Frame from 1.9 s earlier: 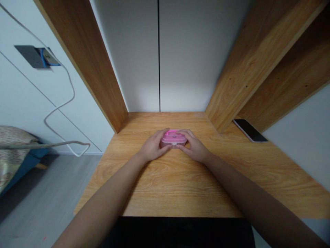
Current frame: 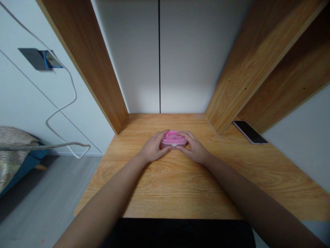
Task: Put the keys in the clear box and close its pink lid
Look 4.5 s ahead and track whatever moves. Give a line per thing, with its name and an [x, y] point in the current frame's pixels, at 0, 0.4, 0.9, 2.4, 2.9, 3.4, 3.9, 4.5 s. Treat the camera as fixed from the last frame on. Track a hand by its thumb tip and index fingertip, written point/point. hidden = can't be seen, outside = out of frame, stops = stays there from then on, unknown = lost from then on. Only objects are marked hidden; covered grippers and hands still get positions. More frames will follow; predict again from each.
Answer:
left hand: [171, 147]/[170, 131] [171, 147]/[170, 131] [171, 147]/[170, 131] [171, 147]/[170, 131] [171, 148]/[170, 131] [171, 148]/[170, 131] [170, 147]/[166, 128] [170, 147]/[164, 126]

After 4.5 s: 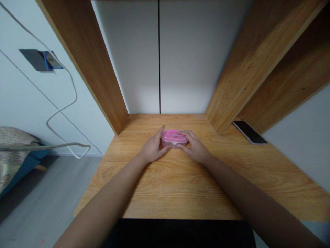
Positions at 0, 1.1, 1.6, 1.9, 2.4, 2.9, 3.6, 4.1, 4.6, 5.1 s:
clear oval plastic box with hinged lid: [174, 138] [191, 128] [209, 125] [212, 126] stops
pink oval tray insert: [174, 136] [191, 126] [209, 124] [213, 124] stops
left hand: [170, 147]/[164, 126] [170, 147]/[165, 127] [169, 147]/[165, 127] [169, 147]/[165, 127] [169, 149]/[170, 141] [169, 149]/[170, 144] stops
right hand: [179, 145]/[176, 133] [194, 136]/[198, 123] [206, 129]/[214, 123] [209, 128]/[217, 123] [187, 139]/[182, 137] [181, 147]/[177, 145] stops

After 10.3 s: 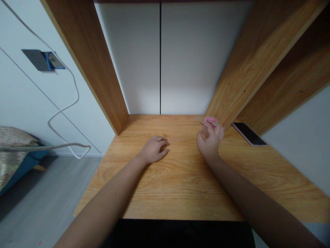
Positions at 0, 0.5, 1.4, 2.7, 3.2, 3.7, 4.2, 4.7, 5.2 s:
clear oval plastic box with hinged lid: [212, 126] [212, 127] [179, 135] [172, 141] stops
pink oval tray insert: [212, 122] [213, 125] [179, 133] [172, 140] stops
left hand: [169, 150]/[170, 146] [168, 151]/[170, 146] [169, 147]/[167, 130] [173, 151]/[172, 135] [171, 149]/[172, 133] [174, 152]/[172, 133] [174, 152]/[172, 134] [175, 150]/[171, 135] [173, 150]/[168, 135]
right hand: [201, 132]/[201, 123] [211, 131]/[216, 123] [188, 137]/[186, 128] [180, 148]/[175, 140] [180, 150]/[175, 142] [180, 149]/[175, 143] [179, 150]/[180, 149] [177, 150]/[181, 150] [173, 145]/[171, 144]

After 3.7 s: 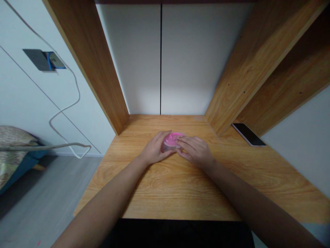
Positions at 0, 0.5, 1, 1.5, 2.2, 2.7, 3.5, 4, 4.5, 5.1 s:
pink oval tray insert: [173, 139] [174, 140] [173, 139] [173, 138] [172, 141] [173, 139] [174, 140] [178, 135] [195, 129] [194, 131]
small dark ring: hidden hidden hidden hidden hidden [175, 139] [175, 139] [180, 134] [196, 129] [193, 133]
left hand: [174, 152]/[173, 133] [174, 152]/[172, 134] [175, 150]/[171, 135] [173, 150]/[168, 135] [172, 150]/[162, 126] [172, 149]/[157, 124] [171, 152]/[168, 131] stops
right hand: [180, 149]/[175, 143] [179, 151]/[180, 149] [177, 150]/[181, 151] [173, 145]/[172, 144] [185, 137]/[185, 136] [183, 142]/[182, 128] [181, 145]/[179, 132] [186, 139]/[185, 129] [198, 129]/[200, 123] [202, 134]/[204, 126]

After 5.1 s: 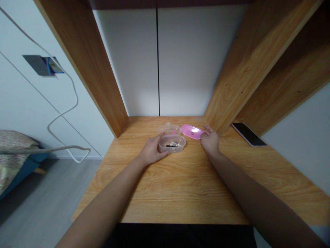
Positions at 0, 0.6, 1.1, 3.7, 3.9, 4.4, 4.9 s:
pink oval tray insert: [193, 132] [191, 132] [193, 130] [204, 131] stops
left hand: [169, 153]/[165, 133] [169, 153]/[165, 133] [170, 153]/[165, 133] [170, 153]/[165, 133] [170, 153]/[166, 133] [169, 150]/[162, 126] [169, 149]/[162, 127]
right hand: [201, 135]/[203, 127] [197, 135]/[194, 130] [199, 135]/[197, 125] [181, 150]/[175, 148] [187, 136]/[182, 130] [180, 140]/[178, 129] [181, 141]/[180, 128]

